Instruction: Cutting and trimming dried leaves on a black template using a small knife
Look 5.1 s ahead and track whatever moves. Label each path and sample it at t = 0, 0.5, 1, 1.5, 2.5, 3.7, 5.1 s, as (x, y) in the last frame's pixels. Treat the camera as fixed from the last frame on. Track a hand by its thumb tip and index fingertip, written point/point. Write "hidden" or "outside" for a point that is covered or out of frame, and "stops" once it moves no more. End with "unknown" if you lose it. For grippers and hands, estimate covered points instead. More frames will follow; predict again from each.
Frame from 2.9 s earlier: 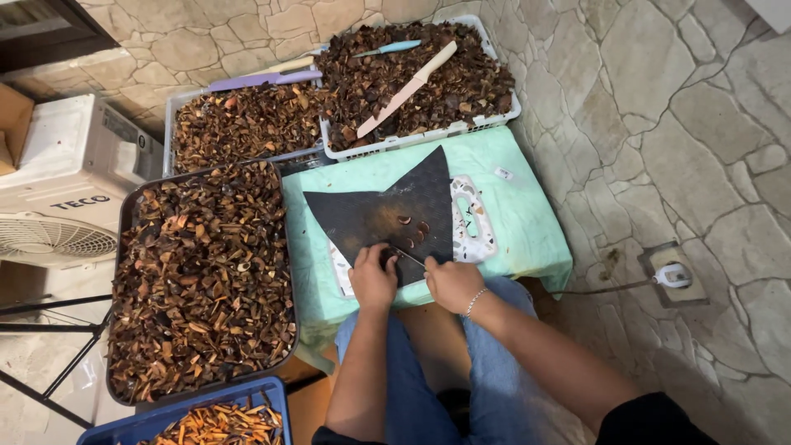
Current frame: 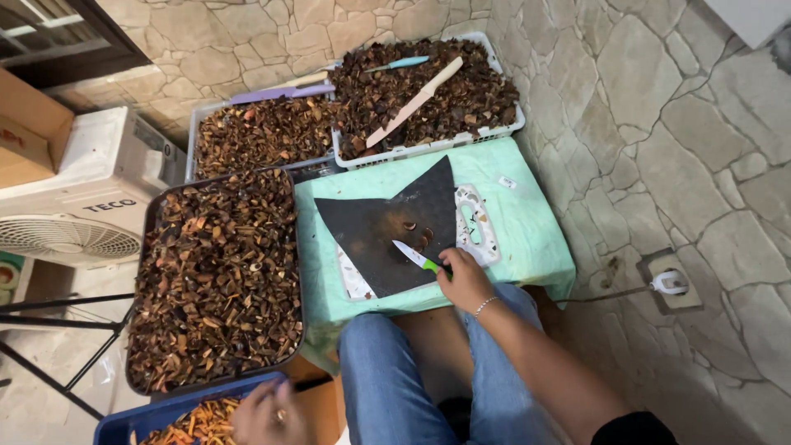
brown dried leaf piece: (417, 246) (414, 242) (412, 238) (405, 268) stops
right hand: (440, 270)/(441, 257) (435, 278)/(437, 259) (436, 277)/(437, 260) (438, 271)/(440, 260) (436, 277)/(427, 260) (433, 279)/(422, 258) (437, 283)/(420, 262)

